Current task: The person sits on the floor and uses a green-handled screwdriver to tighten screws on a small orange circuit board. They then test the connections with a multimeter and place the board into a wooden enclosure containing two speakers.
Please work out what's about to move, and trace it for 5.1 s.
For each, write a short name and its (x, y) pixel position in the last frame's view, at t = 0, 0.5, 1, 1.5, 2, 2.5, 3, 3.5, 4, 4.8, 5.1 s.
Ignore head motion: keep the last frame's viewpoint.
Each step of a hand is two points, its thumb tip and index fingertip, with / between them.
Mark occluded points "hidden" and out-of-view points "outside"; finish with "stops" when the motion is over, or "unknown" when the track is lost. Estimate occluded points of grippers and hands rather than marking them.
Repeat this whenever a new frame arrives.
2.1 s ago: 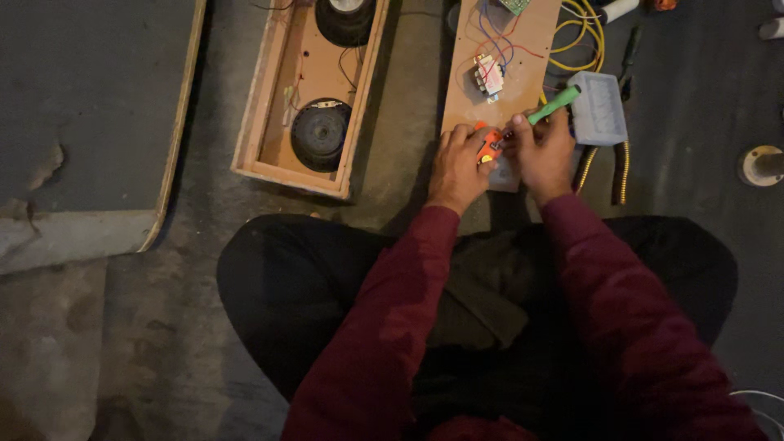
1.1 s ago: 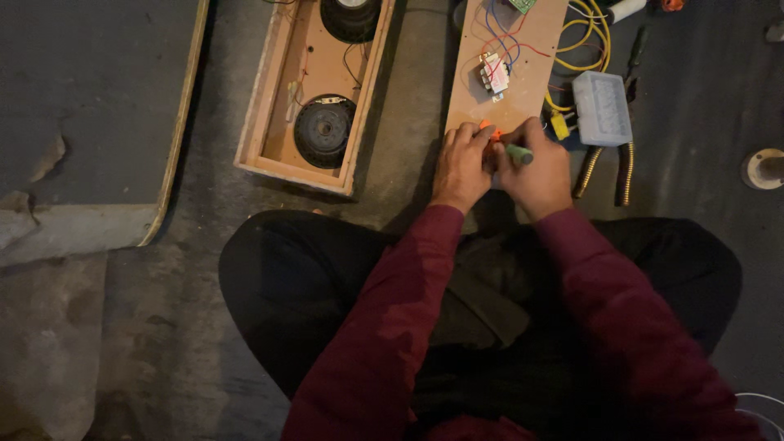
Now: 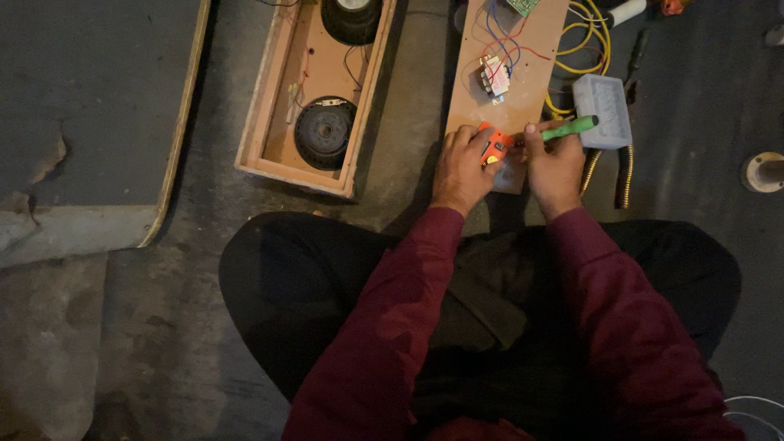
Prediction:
green-handled screwdriver: (559, 131) (560, 129) (556, 124) (553, 125) (569, 123) (557, 123) (537, 129) (523, 138) (544, 128) (531, 135) (553, 125)
orange circuit board module: (494, 146) (495, 143) (495, 139) (495, 139) (498, 139) (489, 145) (485, 152) stops
left hand: (499, 167)/(490, 129) (498, 160)/(490, 127) (492, 157)/(489, 129) (492, 160)/(490, 131) (504, 149)/(495, 122) (476, 133)/(479, 119) (470, 132)/(477, 118) (477, 131)/(476, 117) (475, 130)/(474, 115) (480, 134)/(482, 115) (472, 131)/(471, 114)
right hand: (529, 126)/(535, 131) (533, 124)/(535, 127) (525, 123)/(527, 124) (525, 121)/(520, 126) (556, 110)/(526, 121) (528, 117)/(525, 119) (507, 126)/(512, 118) (496, 134)/(502, 122) (517, 122)/(523, 116) (503, 129)/(511, 114) (525, 115)/(522, 119)

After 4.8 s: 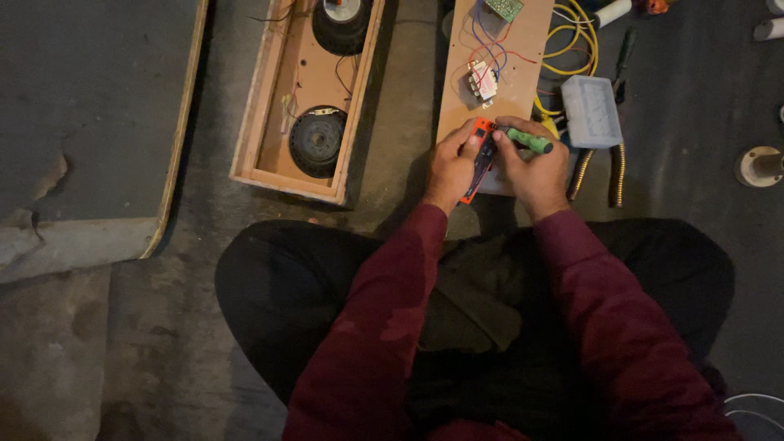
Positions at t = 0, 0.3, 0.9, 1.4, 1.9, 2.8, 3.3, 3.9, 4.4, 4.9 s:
green-handled screwdriver: (523, 138) (544, 128) (543, 127) (518, 131) (537, 128) (516, 135) (497, 148) (508, 128) (495, 136) (490, 149)
orange circuit board module: (478, 159) (478, 160) (470, 145) (466, 148) (470, 151) (471, 152) (471, 151) (469, 160) (437, 175) (432, 187)
left hand: (475, 138)/(476, 119) (467, 135)/(466, 119) (453, 124)/(453, 109) (452, 125)/(451, 113) (462, 124)/(462, 112) (465, 126)/(464, 116) (463, 129)/(461, 119) (469, 131)/(462, 114) (454, 134)/(455, 110) (440, 162)/(442, 132)
right hand: (496, 133)/(503, 118) (517, 119)/(514, 123) (519, 123)/(508, 127) (505, 132)/(485, 149) (512, 124)/(503, 133) (488, 139)/(494, 141) (472, 157)/(477, 146) (493, 135)/(501, 149) (480, 149)/(481, 135) (470, 158)/(477, 168)

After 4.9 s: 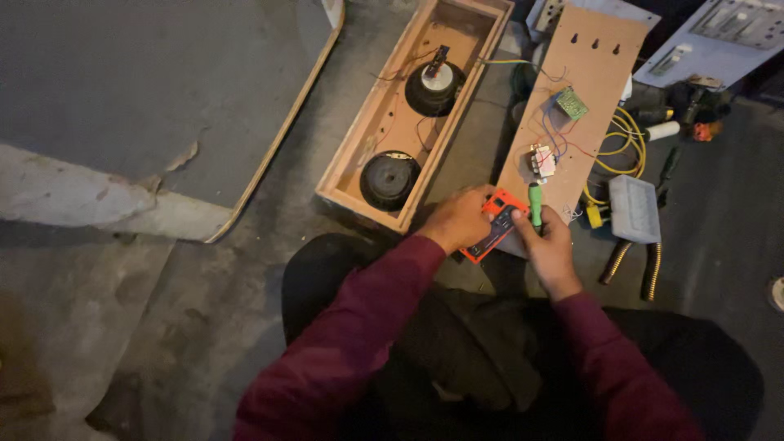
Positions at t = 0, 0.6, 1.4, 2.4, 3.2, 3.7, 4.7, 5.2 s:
green-handled screwdriver: (535, 209) (625, 207) (551, 169) (564, 171) (574, 171) (573, 166) (585, 167) (569, 165)
orange circuit board module: (494, 225) (556, 207) (549, 201) stops
left hand: (494, 211)/(498, 188) (501, 217)/(514, 193) (496, 242)/(510, 194) (505, 239)/(513, 195) stops
right hand: (516, 214)/(521, 224) (589, 198)/(609, 201) (523, 183)/(558, 163) (541, 183)/(561, 172) (565, 179)/(575, 158) (556, 172)/(574, 158) (569, 174)/(577, 167) (551, 176)/(564, 154)

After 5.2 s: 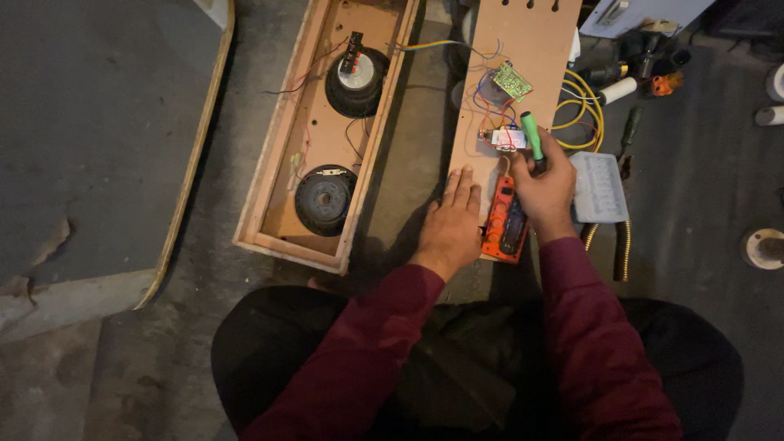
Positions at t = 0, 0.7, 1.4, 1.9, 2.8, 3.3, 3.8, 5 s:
green-handled screwdriver: (534, 141) (531, 145) (514, 157) (500, 155) stops
small white transformer with wires: (507, 138) (503, 139) (484, 152) (470, 149) (470, 155) stops
left hand: (476, 231)/(474, 184) (474, 228)/(475, 183) (484, 204)/(463, 154) (468, 171)/(457, 139) (475, 176)/(458, 145) (474, 178)/(459, 147) (469, 180)/(459, 146) (477, 181)/(460, 145)
right hand: (515, 156)/(528, 129) (508, 157)/(522, 138) (491, 175)/(504, 161) (488, 166)/(489, 153) (488, 162)/(483, 164) (488, 163)/(483, 162) (487, 165)/(486, 162) (488, 163)/(487, 156)

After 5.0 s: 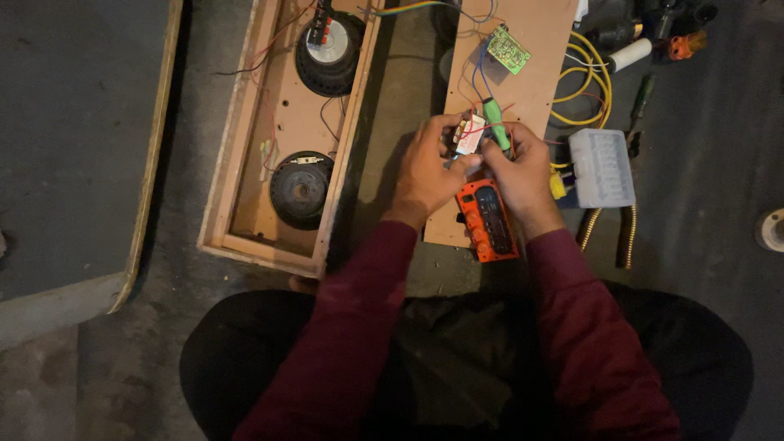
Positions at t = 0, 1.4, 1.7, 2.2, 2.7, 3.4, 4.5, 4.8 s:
green-handled screwdriver: (499, 129) (500, 130) (527, 119) (565, 109) (481, 183) (387, 205) (360, 199) (331, 212)
small white transformer with wires: (469, 134) (463, 133) (478, 134) (500, 136) stops
wooden enclosure with two speakers: (305, 99) (305, 99) (305, 99) (305, 99) (305, 99) (340, 130) (335, 129) (353, 125)
left hand: (474, 162)/(455, 121) (472, 157)/(454, 108) (481, 162)/(459, 114) (485, 171)/(487, 153) (433, 203)/(440, 189) (284, 167)/(291, 130) (298, 160)/(281, 117) (298, 164)/(292, 116)
right hand: (486, 141)/(485, 133) (485, 141)/(484, 134) (513, 123)/(508, 123) (546, 119)/(542, 110) (463, 190)/(460, 181) (371, 223)/(385, 182) (368, 218)/(362, 186) (352, 203)/(348, 188)

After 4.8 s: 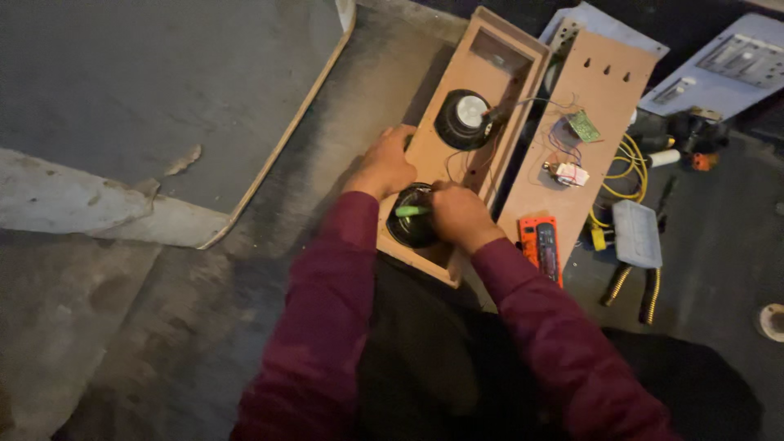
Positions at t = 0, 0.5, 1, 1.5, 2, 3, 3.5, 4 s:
green-handled screwdriver: (414, 211) (415, 204) (417, 200) (444, 176) (484, 159) (495, 163) (486, 162) (500, 138)
left hand: (408, 163)/(415, 128) (413, 163)/(413, 130) (416, 170)/(415, 129) (424, 159)/(420, 125) (465, 163)/(470, 137) (459, 174)/(460, 166) (451, 143)/(449, 140) (472, 186)/(466, 188)
right hand: (436, 207)/(434, 195) (438, 217)/(436, 201) (432, 215)/(433, 198) (448, 182)/(451, 169) (476, 165)/(485, 154) (488, 167)/(499, 156) (480, 166)/(490, 158) (486, 139)/(485, 159)

